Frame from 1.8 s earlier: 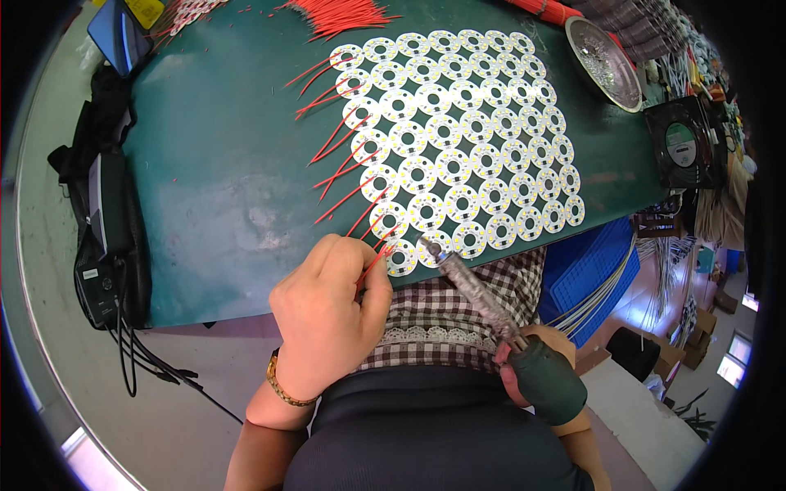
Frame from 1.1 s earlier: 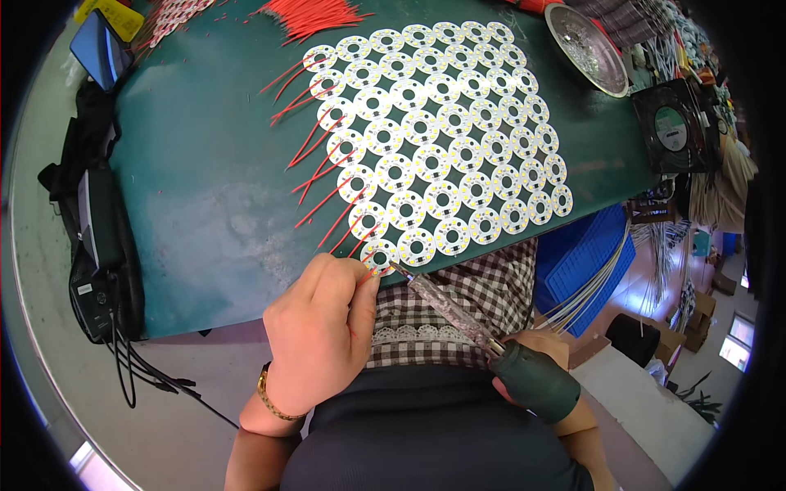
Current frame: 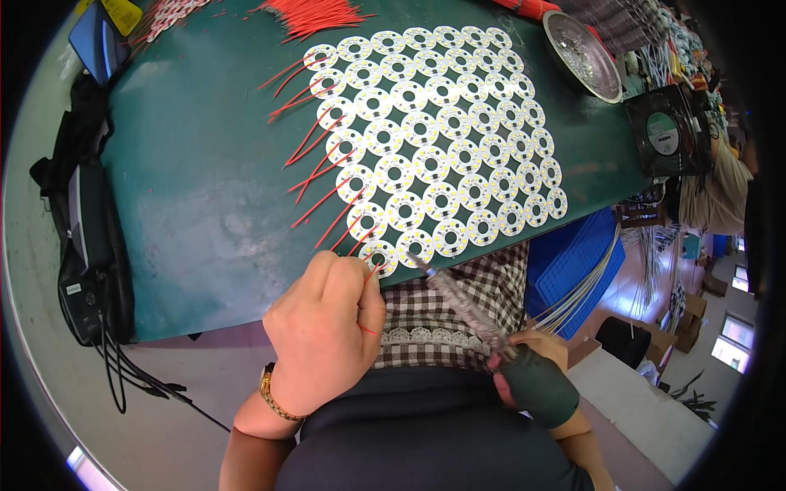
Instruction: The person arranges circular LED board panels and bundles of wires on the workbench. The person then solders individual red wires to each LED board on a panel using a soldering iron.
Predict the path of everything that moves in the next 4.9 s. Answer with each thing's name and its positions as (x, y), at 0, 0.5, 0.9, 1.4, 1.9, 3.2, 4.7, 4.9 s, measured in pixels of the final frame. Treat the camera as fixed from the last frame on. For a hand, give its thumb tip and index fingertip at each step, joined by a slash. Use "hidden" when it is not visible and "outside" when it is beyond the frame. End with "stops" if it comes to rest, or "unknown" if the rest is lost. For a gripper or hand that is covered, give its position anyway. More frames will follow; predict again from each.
soldering gun with dark green handle: (507, 354) (492, 316) (499, 259) (519, 220) (532, 194) (604, 203) (581, 118) (571, 137)
left hand: (359, 277)/(357, 285) (334, 288)/(337, 288) (169, 176)/(188, 188) (218, 116)/(217, 116) (215, 118)/(196, 113) (196, 125)/(201, 136) (532, 219)/(533, 212) (535, 227)/(522, 229)
right hand: (494, 364)/(494, 358) (481, 345)/(485, 328) (491, 309)/(500, 288) (507, 270)/(508, 252) (524, 240)/(530, 228) (585, 250)/(575, 222) (534, 202)/(545, 160) (519, 215)/(526, 163)

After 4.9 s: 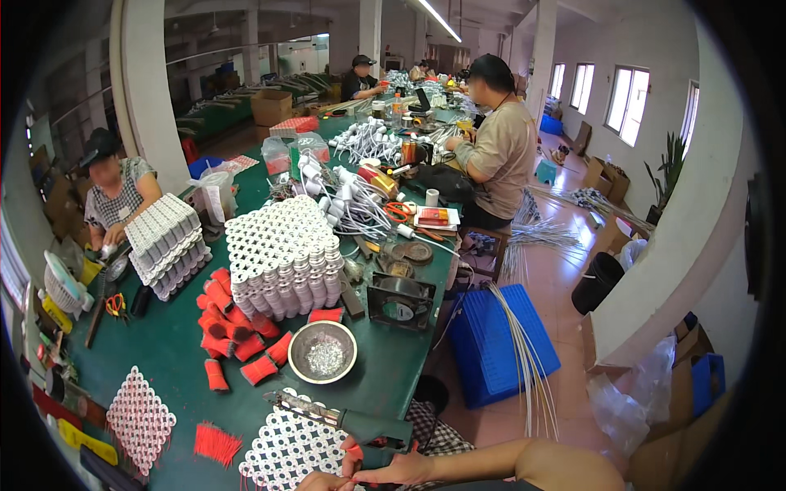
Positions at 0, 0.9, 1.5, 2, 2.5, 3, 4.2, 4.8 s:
soldering gun with dark green handle: (346, 421) (339, 425) (336, 425) (336, 420) (342, 421) (413, 407) (442, 476) (450, 481)
left hand: (352, 483)/(350, 487) (338, 477)/(339, 479) (335, 481)/(336, 481) (334, 480)/(334, 478) (345, 485)/(343, 481) (348, 489)/(350, 483) outside outside
right hand: (355, 474)/(343, 452) (343, 474)/(338, 460) (343, 478)/(335, 461) (345, 469)/(335, 449) (352, 470)/(341, 449) (422, 459)/(408, 434) outside (455, 490)/(458, 489)

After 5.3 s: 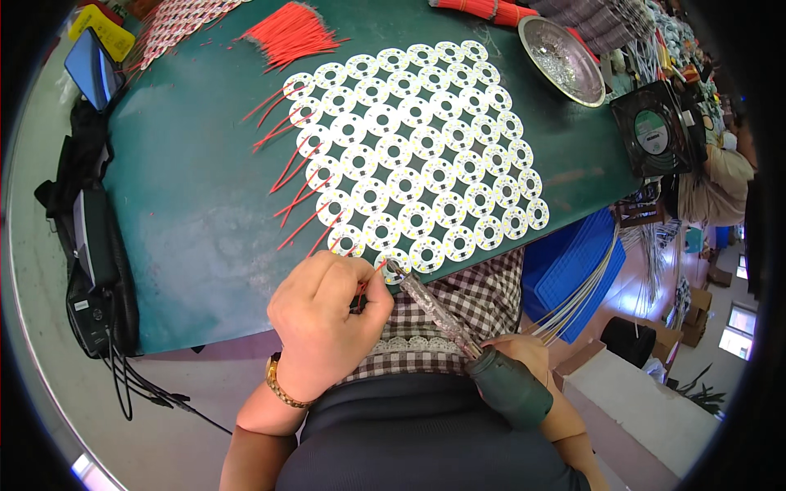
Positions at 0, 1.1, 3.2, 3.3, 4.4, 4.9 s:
soldering gun with dark green handle: (479, 360) (498, 353) (612, 285) (610, 286) (542, 277) (530, 286)
single red wire: (378, 268) (393, 275) hidden hidden (324, 297) (324, 297)
small bunch of red wires: hidden hidden hidden hidden (262, 31) (368, 139)
left hand: (367, 277)/(364, 284) (377, 279)/(380, 284) (348, 320)/(372, 298) (346, 316)/(370, 296) (265, 21)/(264, 29) (357, 145)/(350, 160)
right hand: (473, 375)/(482, 361) (489, 382)/(489, 372) (591, 344)/(573, 307) (587, 346)/(570, 311) (523, 341)/(518, 302) (503, 350)/(504, 306)

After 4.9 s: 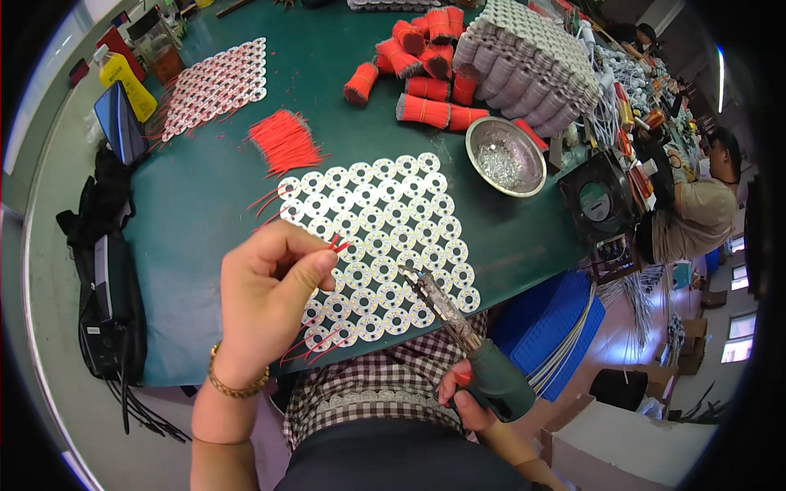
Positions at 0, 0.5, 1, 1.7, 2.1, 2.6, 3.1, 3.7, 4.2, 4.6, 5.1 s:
soldering gun with dark green handle: (476, 349) (462, 366) (457, 378) (450, 382) (437, 384) (435, 387) (462, 372) (448, 369) (431, 373) (427, 376) (462, 352)
small bunch of red wires: (334, 248) (320, 305) (332, 311) (337, 311) (340, 308) (341, 308) (341, 307) (336, 306) (333, 303) (334, 302) (300, 295)
left hand: (326, 252)/(322, 262) (316, 308)/(314, 315) (329, 314)/(327, 318) (330, 316)/(331, 318) (331, 316)/(330, 315) (334, 316)/(331, 314) (334, 315)/(331, 316) (328, 312)/(325, 317) (328, 311)/(325, 315) stops
right hand: (454, 401)/(455, 365) (440, 400)/(440, 390) (434, 409)/(438, 401) (443, 405)/(439, 401) (437, 412)/(439, 403) (437, 407)/(439, 397) (441, 404)/(447, 393) (442, 399)/(438, 385) (431, 403)/(433, 387) (430, 403)/(436, 391) (445, 387)/(442, 369)

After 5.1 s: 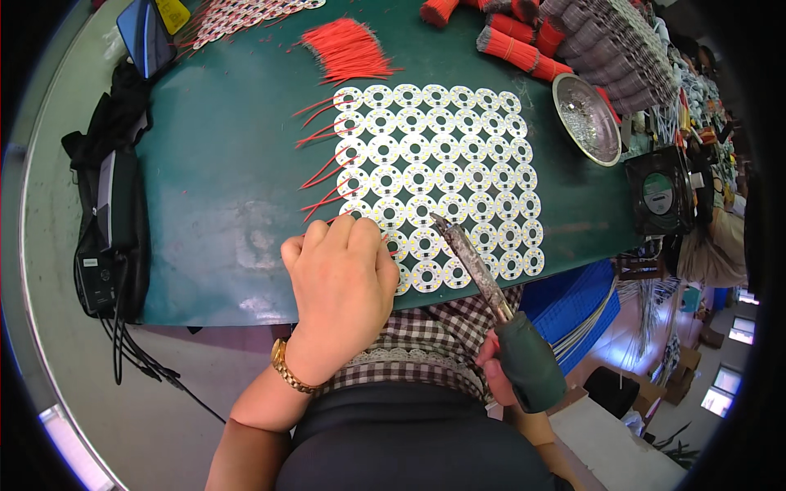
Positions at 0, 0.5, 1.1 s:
soldering gun with dark green handle: (508, 322) (503, 310) (484, 316)
small bunch of red wires: (352, 227) (305, 208) (376, 216)
left hand: (372, 247)/(373, 253) (298, 220)/(298, 213) (378, 220)/(368, 224)

